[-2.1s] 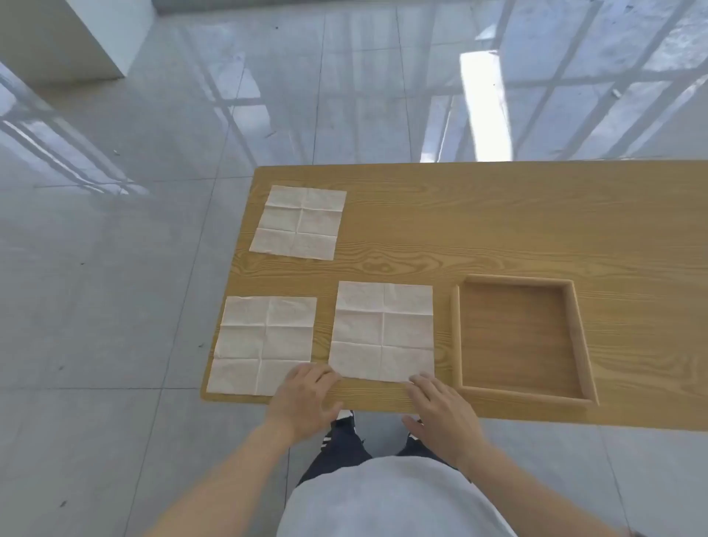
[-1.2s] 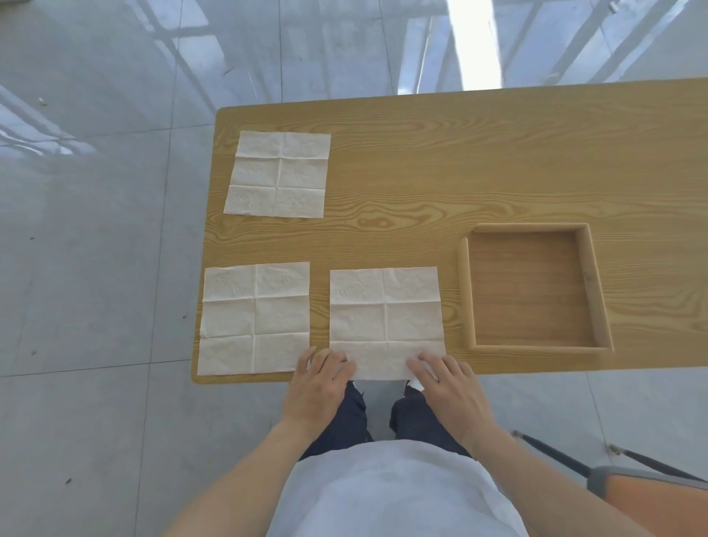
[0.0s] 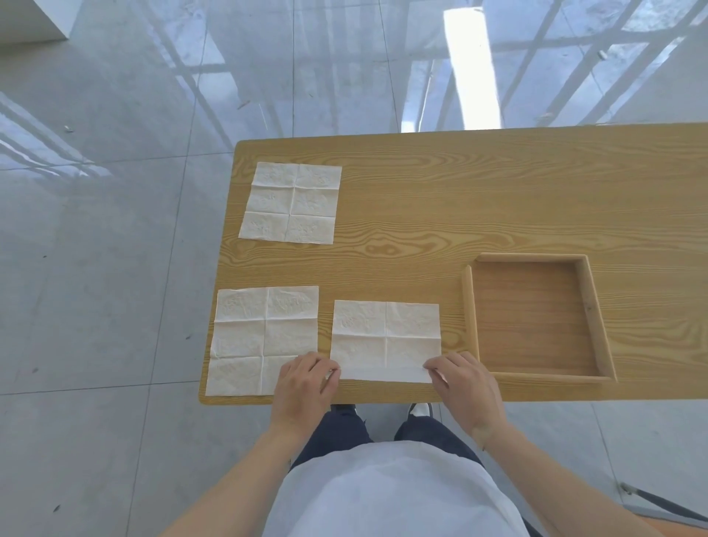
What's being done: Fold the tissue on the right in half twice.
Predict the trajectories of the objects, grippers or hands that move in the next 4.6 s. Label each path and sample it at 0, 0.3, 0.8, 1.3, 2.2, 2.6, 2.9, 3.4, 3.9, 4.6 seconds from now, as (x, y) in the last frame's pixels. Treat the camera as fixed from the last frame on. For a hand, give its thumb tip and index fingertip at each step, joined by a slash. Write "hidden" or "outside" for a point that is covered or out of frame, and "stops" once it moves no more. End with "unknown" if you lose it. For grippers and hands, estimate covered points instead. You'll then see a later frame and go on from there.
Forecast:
white paper tissue: (386, 343) (385, 339) (386, 337) (386, 337) (387, 342) (392, 333) (389, 310) (383, 340) stops
left hand: (334, 370)/(335, 370) (337, 350)/(336, 352) (338, 336)/(338, 339) (338, 345)/(336, 332) (348, 337)/(348, 339) (348, 329)/(349, 328) (340, 320)/(344, 317) (334, 360)/(342, 354) (369, 371)/(372, 338) (349, 358)/(347, 327)
right hand: (434, 374)/(429, 371) (432, 349)/(427, 349) (429, 334)/(423, 332) (425, 346)/(423, 329) (419, 340)/(417, 337) (431, 328)/(428, 328) (435, 324)/(431, 320) (441, 371)/(422, 355) (394, 375)/(395, 340) (403, 376)/(422, 340)

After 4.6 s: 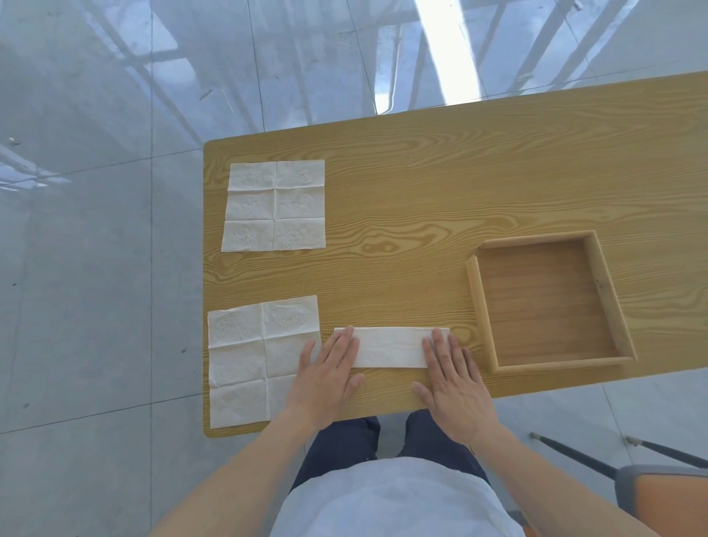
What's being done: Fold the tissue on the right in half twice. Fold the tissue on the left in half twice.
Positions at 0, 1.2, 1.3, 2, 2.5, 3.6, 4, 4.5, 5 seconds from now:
white paper tissue: (393, 347) (393, 349) (393, 349) (431, 349) (427, 348) (394, 328) stops
left hand: (359, 370)/(351, 336) (351, 349)/(345, 320) (349, 344)/(341, 321) (430, 339)/(427, 321) (456, 339)/(446, 331) (379, 366)/(385, 334) (329, 404)/(330, 393) (257, 455)/(256, 440) (206, 451)/(208, 433)
right hand: (418, 380)/(433, 340) (433, 398)/(435, 358) (433, 399)/(435, 359) (443, 413)/(443, 372) (454, 429)/(448, 386) (421, 375)/(412, 340) (393, 393)/(385, 386) (336, 421)/(334, 411) (312, 442)/(304, 421)

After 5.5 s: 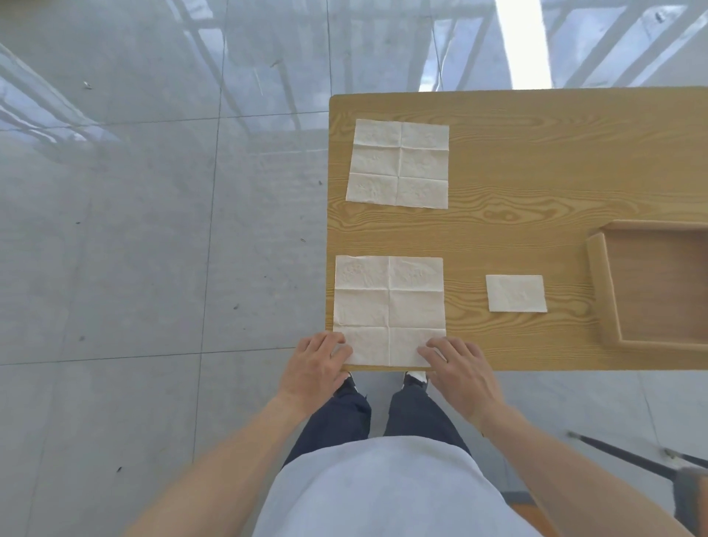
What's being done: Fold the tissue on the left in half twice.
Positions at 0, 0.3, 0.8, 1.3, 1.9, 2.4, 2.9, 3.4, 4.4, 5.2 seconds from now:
left hand: (339, 379)/(343, 359) (337, 380)/(345, 374) (337, 353)/(341, 351) (338, 319)/(342, 318) (341, 306)/(339, 306) (384, 332)/(381, 305) (359, 313)/(357, 297) (359, 304)/(357, 303) (354, 289)/(357, 289) (405, 337)/(389, 300)
right hand: (442, 380)/(427, 355) (445, 383)/(429, 368) (444, 357)/(443, 356) (438, 314)/(436, 315) (438, 301)/(435, 302) (410, 336)/(407, 306) (426, 308)/(424, 294) (427, 303)/(426, 302) (440, 299)/(433, 289) (403, 342)/(404, 303)

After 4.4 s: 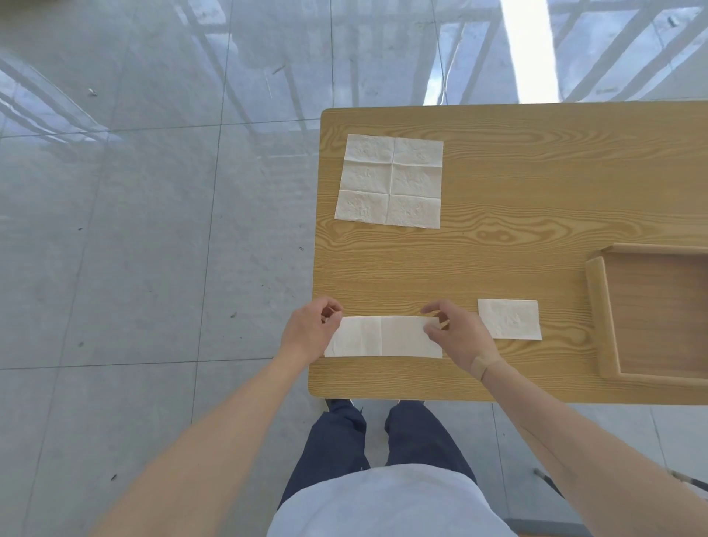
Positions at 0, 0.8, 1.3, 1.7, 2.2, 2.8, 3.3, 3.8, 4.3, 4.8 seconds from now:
white paper tissue: (383, 337) (382, 334) (382, 335) (382, 335) (383, 337) (401, 335) (418, 336) (414, 335) (409, 335) (404, 337)
left hand: (340, 312)/(342, 312) (391, 365)/(376, 324) (352, 365)/(335, 326) (341, 336)/(324, 307) (334, 344)/(331, 328) (376, 327)/(369, 311) (431, 329)/(424, 316) (393, 344)/(395, 327) (398, 341)/(400, 324) (386, 328)/(385, 317)
right hand: (428, 325)/(421, 314) (389, 369)/(391, 327) (411, 369)/(426, 330) (430, 381)/(440, 341) (439, 389)/(443, 350) (442, 390)/(444, 352) (442, 389)/(444, 352) (459, 382)/(450, 340) (416, 352)/(416, 325) (415, 333)/(424, 317)

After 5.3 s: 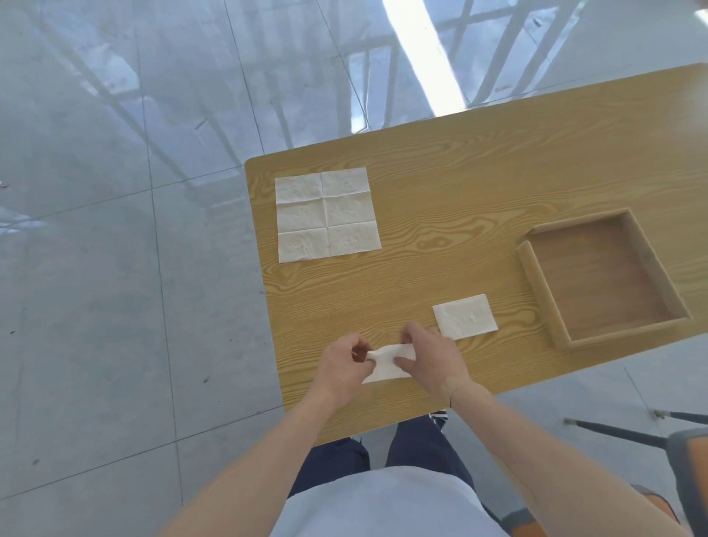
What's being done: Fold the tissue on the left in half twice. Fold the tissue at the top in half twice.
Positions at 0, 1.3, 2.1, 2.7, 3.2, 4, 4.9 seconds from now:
white paper tissue: (388, 363) (464, 320) (463, 317) (465, 316) (465, 317) (454, 321) (454, 321)
left hand: (372, 361)/(372, 356) (437, 319)/(440, 316) (436, 316)/(433, 313) (437, 316)/(433, 317) (437, 315)/(433, 318) (337, 322)/(332, 312) (290, 259)/(288, 254)
right hand: (398, 358)/(404, 342) (487, 308)/(483, 306) (483, 305)/(486, 302) (484, 305)/(488, 296) (483, 304)/(488, 294) (407, 285)/(405, 274) (363, 253)/(360, 238)

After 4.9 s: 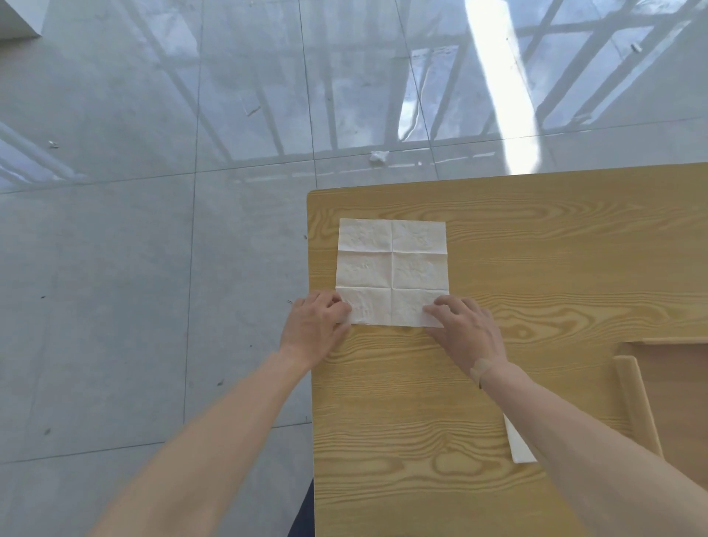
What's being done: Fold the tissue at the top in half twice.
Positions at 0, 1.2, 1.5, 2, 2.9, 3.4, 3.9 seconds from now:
white paper tissue: (392, 271) (386, 311) (388, 310) (385, 308) (383, 306) (384, 310) (392, 319)
left hand: (347, 321)/(344, 312) (329, 364)/(343, 351) (332, 338)/(338, 336) (336, 315)/(340, 316) (343, 317)/(335, 296) (347, 308)/(343, 302) (346, 313)/(346, 312)
right hand: (431, 330)/(430, 309) (440, 356)/(440, 355) (442, 341)/(442, 338) (436, 317)/(433, 312) (429, 319)/(432, 297) (422, 318)/(426, 308) (435, 320)/(439, 319)

